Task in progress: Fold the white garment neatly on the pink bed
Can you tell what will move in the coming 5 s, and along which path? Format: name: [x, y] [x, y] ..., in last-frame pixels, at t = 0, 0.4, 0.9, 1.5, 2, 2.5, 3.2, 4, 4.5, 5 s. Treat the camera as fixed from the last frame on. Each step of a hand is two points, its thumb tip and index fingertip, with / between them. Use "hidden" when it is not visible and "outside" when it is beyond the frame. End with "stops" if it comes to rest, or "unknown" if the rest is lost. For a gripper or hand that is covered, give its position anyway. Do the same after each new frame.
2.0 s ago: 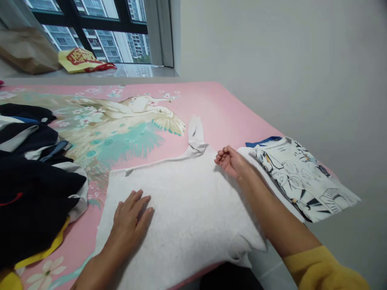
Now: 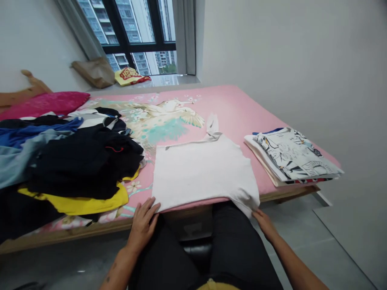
white long-sleeved shirt: [203, 171] [202, 170] [200, 157] [197, 159] [197, 159] [199, 160] [199, 156] [205, 152] [205, 154] [203, 160]
left hand: [155, 214]/[159, 205] [153, 212]/[158, 203] [154, 175]/[154, 177] [160, 173]/[153, 181] [155, 173]/[155, 177] [155, 174]/[152, 182] [202, 163]/[204, 153] [209, 124]/[214, 123] [175, 146]/[183, 148] [163, 183]/[158, 181]
right hand: [254, 213]/[248, 211] [278, 219]/[276, 222] [255, 140]/[251, 142] [246, 168]/[245, 166] [245, 165]/[246, 167] [245, 162]/[246, 166] [247, 164]/[249, 165] [230, 170]/[227, 169] [217, 178]/[214, 166] [216, 180]/[216, 175]

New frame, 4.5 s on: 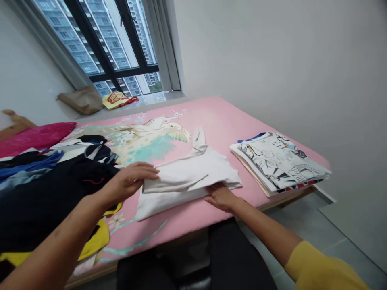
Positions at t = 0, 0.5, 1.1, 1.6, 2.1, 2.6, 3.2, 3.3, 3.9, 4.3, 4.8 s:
left hand: [148, 179]/[158, 178] [148, 215]/[144, 212] [141, 189]/[142, 193] [146, 200]/[144, 202] [177, 183]/[179, 181] [206, 174]/[207, 174] [203, 168]/[199, 170] [197, 171]/[193, 174] [151, 192]/[145, 199] unknown
right hand: [206, 200]/[203, 185] [205, 202]/[207, 194] [206, 201]/[207, 194] [206, 201]/[207, 191] [206, 201]/[206, 188] [206, 199]/[204, 188] [207, 198]/[206, 189] [207, 198]/[206, 190] [203, 202]/[207, 194] stops

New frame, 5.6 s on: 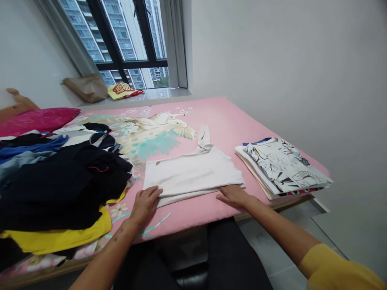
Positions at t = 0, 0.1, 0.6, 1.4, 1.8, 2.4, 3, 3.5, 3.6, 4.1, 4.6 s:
white long-sleeved shirt: [191, 174] [192, 174] [191, 174] [193, 174] [192, 176] [191, 179] [194, 193] [195, 193] [195, 194] [193, 198] [189, 200]
left hand: [157, 198]/[163, 191] [156, 198]/[163, 193] [159, 196]/[167, 190] [179, 193]/[176, 181] [152, 210]/[159, 196] [137, 213]/[153, 200] [178, 209]/[181, 195] [152, 231]/[154, 209] [146, 231]/[152, 216] [148, 212]/[152, 208] [140, 223]/[142, 213]
right hand: [218, 196]/[215, 186] [223, 197]/[219, 186] [234, 185]/[228, 180] [199, 186]/[197, 174] [230, 195]/[220, 184] [243, 189]/[232, 184] [197, 203]/[191, 191] [201, 205]/[195, 190] [201, 205]/[195, 191] [170, 226]/[168, 204] [207, 175]/[199, 171]

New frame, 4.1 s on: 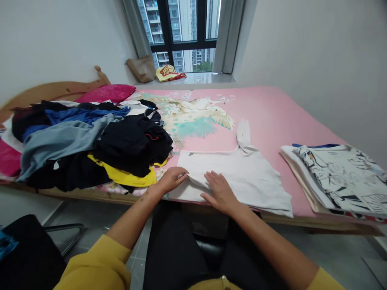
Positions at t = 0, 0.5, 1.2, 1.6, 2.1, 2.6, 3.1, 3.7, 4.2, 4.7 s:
white long-sleeved shirt: [227, 177] [224, 177] [226, 175] [225, 175] [222, 175] [224, 173] [223, 172] [222, 171] [227, 172] [228, 174]
left hand: [187, 176]/[189, 175] [177, 183]/[179, 176] [185, 181]/[191, 173] [178, 179]/[184, 175] [179, 178]/[179, 178] [180, 173]/[179, 174] [182, 183]/[182, 175] [179, 195]/[183, 185] [183, 197]/[188, 185] [174, 193]/[183, 186]
right hand: [204, 193]/[204, 175] [251, 159]/[240, 155] [217, 183]/[214, 172] [235, 174]/[231, 167] [251, 179]/[252, 181] [250, 172]/[251, 173] [263, 180]/[267, 185] [287, 205]/[280, 197] [262, 196]/[258, 182] [261, 202]/[248, 189]

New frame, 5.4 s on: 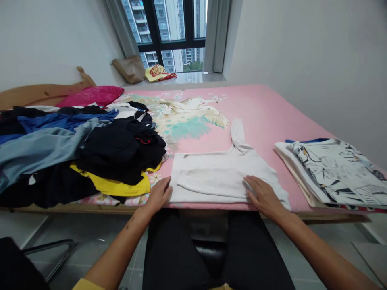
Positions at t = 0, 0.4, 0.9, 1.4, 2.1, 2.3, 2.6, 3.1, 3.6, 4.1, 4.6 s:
left hand: [171, 188]/[172, 178] [175, 182]/[171, 182] [175, 187]/[168, 193] [174, 193]/[165, 196] [181, 191]/[186, 181] [183, 188]/[189, 183] [181, 179]/[186, 176] [170, 200]/[177, 193] [182, 183]/[183, 182] [183, 176]/[183, 174] [181, 175]/[181, 173]
right hand: [248, 191]/[243, 180] [263, 189]/[264, 189] [269, 199]/[282, 198] [275, 202]/[283, 202] [235, 199]/[229, 189] [241, 201]/[233, 189] [245, 198]/[236, 186] [264, 205]/[253, 190] [241, 174]/[238, 174] [242, 171]/[240, 171] [245, 195]/[240, 183]

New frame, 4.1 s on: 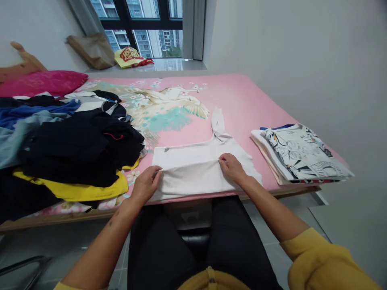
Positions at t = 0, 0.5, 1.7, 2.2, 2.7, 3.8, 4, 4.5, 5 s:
left hand: [161, 173]/[162, 170] [160, 171]/[161, 169] [162, 167]/[162, 164] [163, 172]/[163, 168] [161, 167]/[161, 163] [167, 193]/[178, 185] [168, 191]/[176, 185] [169, 197]/[172, 195] [180, 185]/[181, 172]
right hand: [221, 161]/[219, 162] [224, 184]/[220, 173] [219, 190]/[216, 179] [232, 196]/[233, 188] [220, 195]/[223, 187] [235, 193]/[225, 186] [228, 187]/[221, 183] [229, 189]/[224, 186] [205, 180]/[202, 170]

